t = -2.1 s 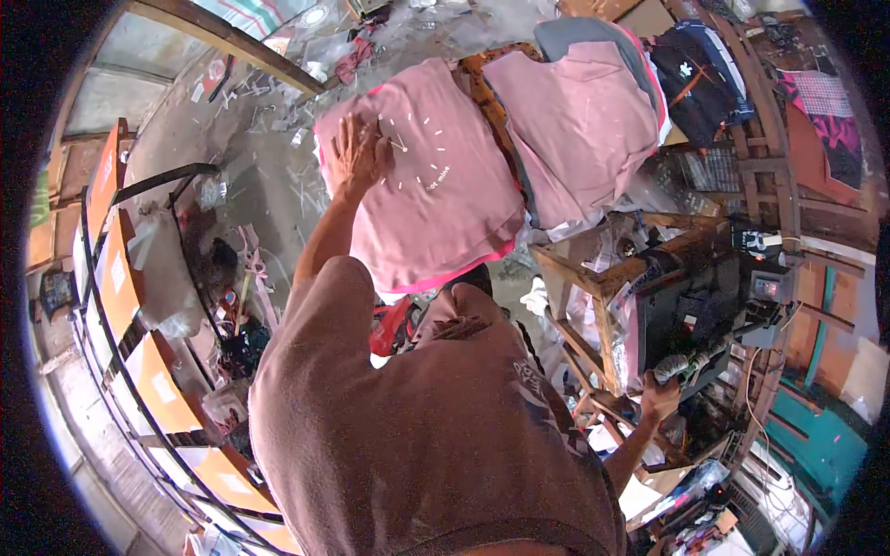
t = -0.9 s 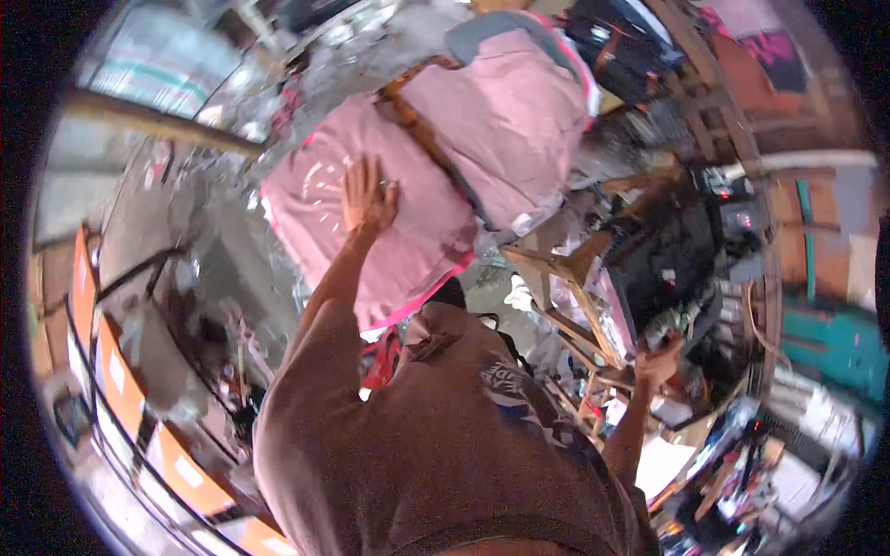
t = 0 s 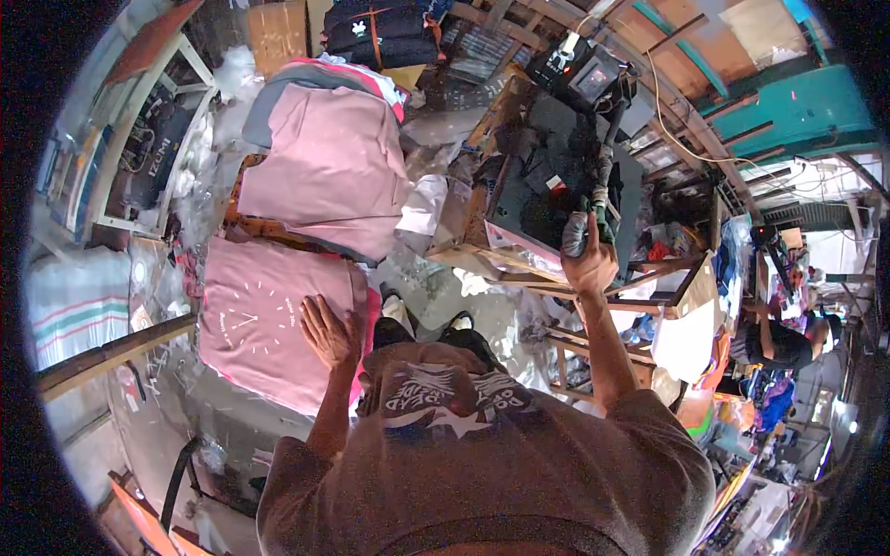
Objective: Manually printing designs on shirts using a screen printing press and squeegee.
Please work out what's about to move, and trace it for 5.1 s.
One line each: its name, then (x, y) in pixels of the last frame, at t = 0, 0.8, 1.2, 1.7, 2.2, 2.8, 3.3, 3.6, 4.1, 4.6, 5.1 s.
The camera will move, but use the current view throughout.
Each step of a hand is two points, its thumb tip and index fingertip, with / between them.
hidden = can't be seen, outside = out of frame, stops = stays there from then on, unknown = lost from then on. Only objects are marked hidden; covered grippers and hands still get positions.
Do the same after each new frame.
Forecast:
black heat press lid with handle: (567, 181) (574, 167) (570, 184) (647, 174) (631, 147) stops
black wiping cloth: (542, 160) (542, 160) (542, 160) (542, 160) (648, 166) (614, 304) (579, 230) (567, 203) (598, 184) (607, 184) (578, 219)
left hand: (346, 312)/(316, 296) (345, 312)/(315, 295) (342, 313)/(315, 293) (342, 304)/(313, 291) (383, 330)/(360, 320) (442, 330)/(438, 318) (414, 362)/(409, 361) (421, 377)/(418, 377) (433, 371)/(428, 372) (425, 372)/(420, 373) (427, 366)/(424, 363)
right hand: (573, 244)/(595, 211) (576, 238)/(593, 200) (622, 253)/(632, 209) (756, 98)/(773, 84) (666, 145)/(662, 139) (675, 284)/(658, 271) (567, 225)/(579, 200) (563, 191)/(568, 168) (585, 166)/(587, 150) (591, 173)/(593, 154) (572, 210)/(576, 187)

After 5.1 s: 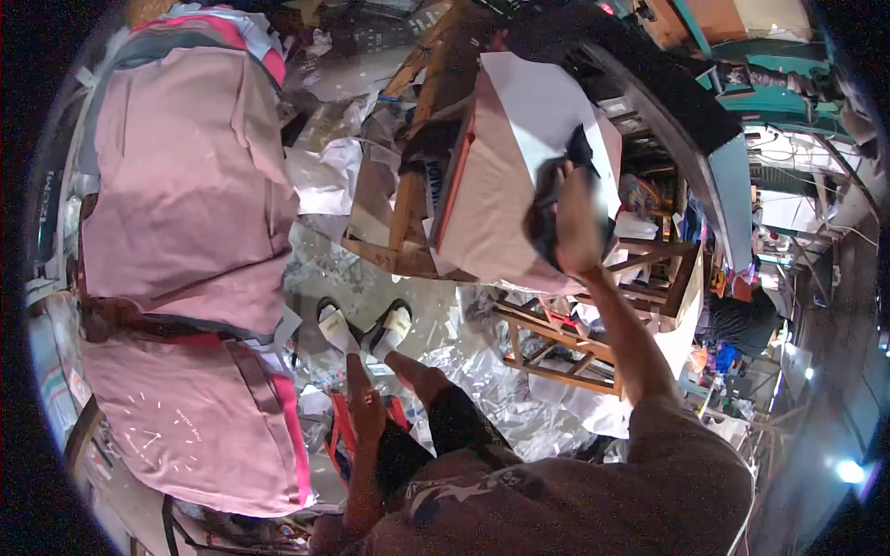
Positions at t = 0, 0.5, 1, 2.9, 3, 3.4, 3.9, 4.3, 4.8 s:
black wiping cloth: (563, 206) (587, 171) (610, 216) (679, 136) stops
white cover sheet: (545, 122) (545, 122) (545, 122) (656, 189) (672, 214) (652, 315) (672, 310) (695, 327) (695, 327)
pink shirt panel with clock print: (503, 195) (503, 195) (503, 195) (504, 210) (498, 207) (504, 209) (504, 209) (513, 206) (607, 388)
left hand: (376, 391)/(371, 385) (374, 386)/(367, 382) (361, 395)/(357, 394) (417, 216)/(385, 173) (393, 217)/(365, 184) (390, 224)/(375, 216) (362, 232)/(356, 236) (386, 222)/(378, 220) (364, 526)/(360, 485)
right hand: (565, 202)/(571, 168) (578, 150)/(584, 127) (565, 209)/(578, 187) (687, 201)/(682, 202) (706, 238)/(701, 236) (693, 320)/(688, 319) (717, 316)/(718, 317) (583, 242)/(580, 235) (721, 271)/(696, 257)

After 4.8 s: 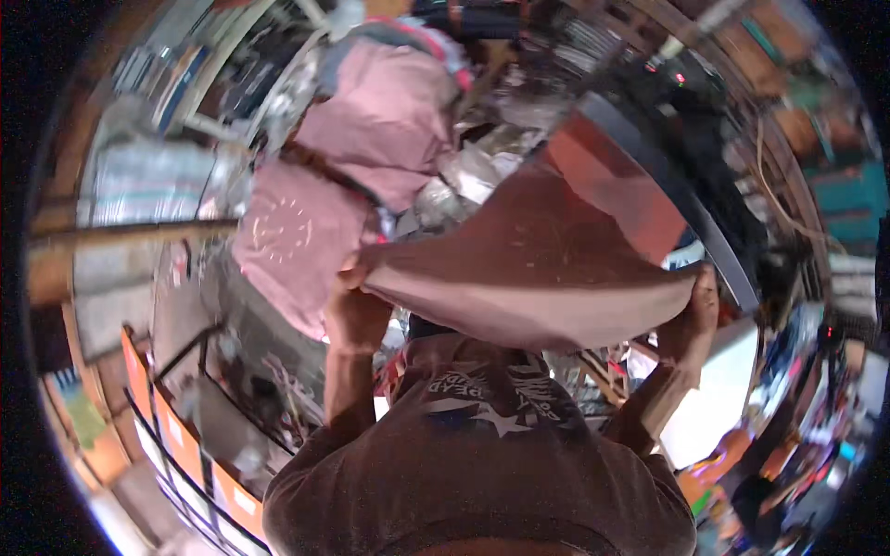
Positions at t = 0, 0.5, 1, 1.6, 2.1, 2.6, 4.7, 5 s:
pink shirt panel with clock print: (528, 264) (197, 249) (228, 262) (194, 231) (201, 255) (285, 259) (308, 263) (308, 263)
pink shirt panel with clock print: (382, 118) (382, 118) (382, 118) (382, 118) (382, 118) (382, 118) (448, 286) (516, 340)
left hand: (360, 267)/(377, 251) (143, 290)/(145, 278) (224, 345)/(233, 344) (151, 280)/(159, 277) (221, 328)/(228, 325) (314, 336)/(321, 335) (453, 283)/(447, 272) (447, 309)/(420, 294)
right hand: (701, 269)/(684, 258) (248, 77)/(250, 79) (313, 169)/(319, 170) (224, 111)/(225, 110) (287, 158)/(288, 156) (359, 205)/(363, 197) (505, 291)/(511, 251) (664, 389)/(666, 372)

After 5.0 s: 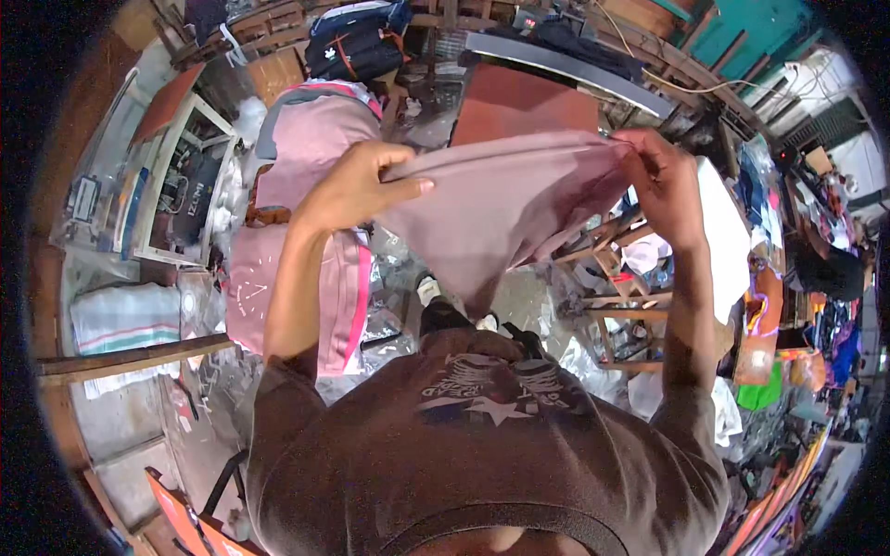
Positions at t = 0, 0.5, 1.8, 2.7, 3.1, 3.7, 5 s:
white cover sheet: (723, 236) (723, 236) (723, 236) (723, 236) (723, 236) (699, 211) (544, 190)
pink shirt panel with clock print: (501, 208) (529, 269) (521, 132) (492, 182) stops
left hand: (429, 188)/(404, 191) (385, 270)/(370, 259) (458, 158)/(455, 158) (422, 283)/(411, 288) (414, 322)/(409, 321) (398, 324)/(397, 327) (413, 239)/(411, 243)
right hand: (626, 149)/(618, 140) (701, 307)/(704, 296) (574, 186)/(571, 177) (593, 258)/(592, 252) (688, 228)/(704, 218) (650, 169)/(654, 170) (519, 144)/(538, 134)

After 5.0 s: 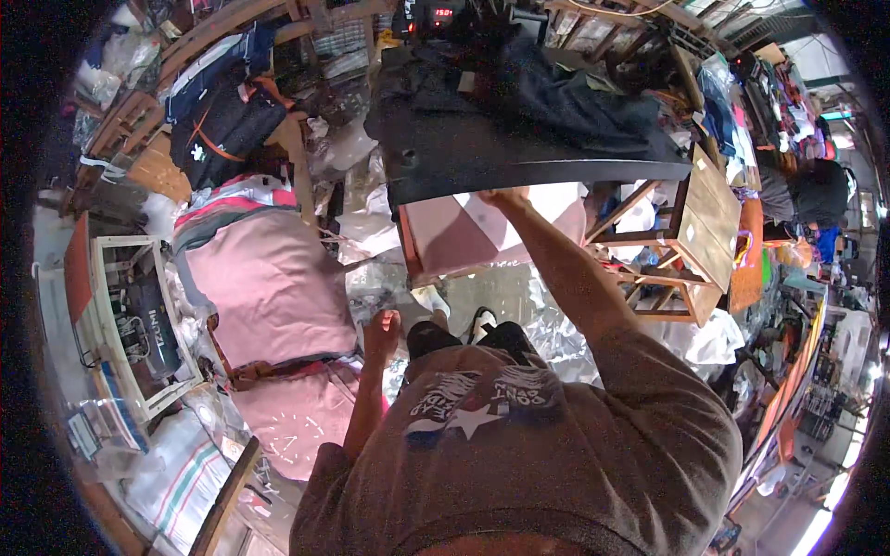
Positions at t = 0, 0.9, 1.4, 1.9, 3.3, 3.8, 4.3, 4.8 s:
black heat press lid with handle: (515, 122) (515, 122) (503, 187) (487, 170) stops
white cover sheet: (515, 208) (489, 154) hidden hidden hidden hidden hidden hidden
left hand: (397, 312)/(395, 313) (410, 336)/(410, 335) (438, 385)/(436, 378) (430, 352)/(427, 353) (439, 365)/(433, 363) (446, 365)/(440, 366) (435, 354)/(430, 355) (437, 359)/(431, 358)

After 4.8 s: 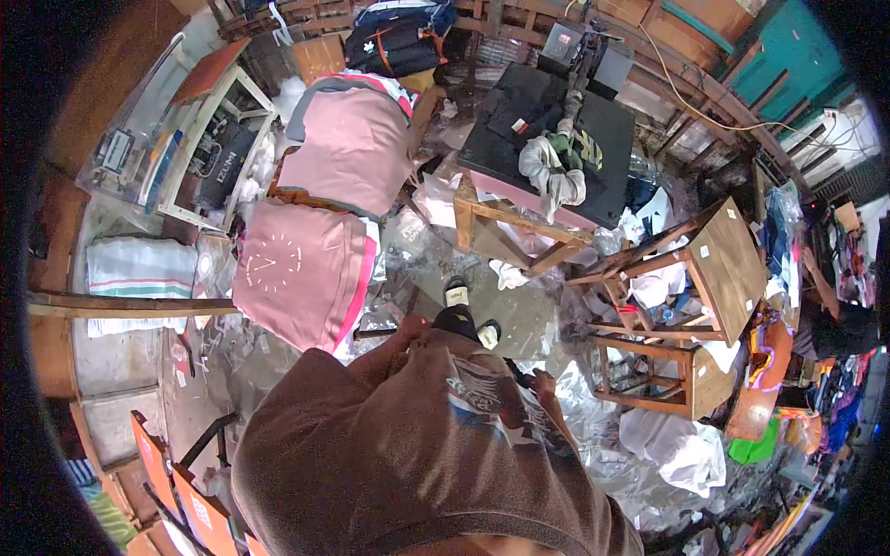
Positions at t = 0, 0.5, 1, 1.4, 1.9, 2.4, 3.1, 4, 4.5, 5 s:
left hand: (432, 331)/(428, 330) (428, 324)/(424, 326) (429, 322)/(423, 320) (428, 313)/(423, 311) (428, 282)/(428, 283) (433, 285)/(431, 277) unknown
right hand: (538, 369)/(533, 370) (538, 371)/(535, 370) (531, 381)/(528, 383) (521, 373)/(524, 377) (579, 268)/(574, 267) (575, 162)/(585, 153) (526, 174)/(547, 148) (528, 174)/(549, 148) (528, 177)/(551, 148) (549, 191)/(566, 148)

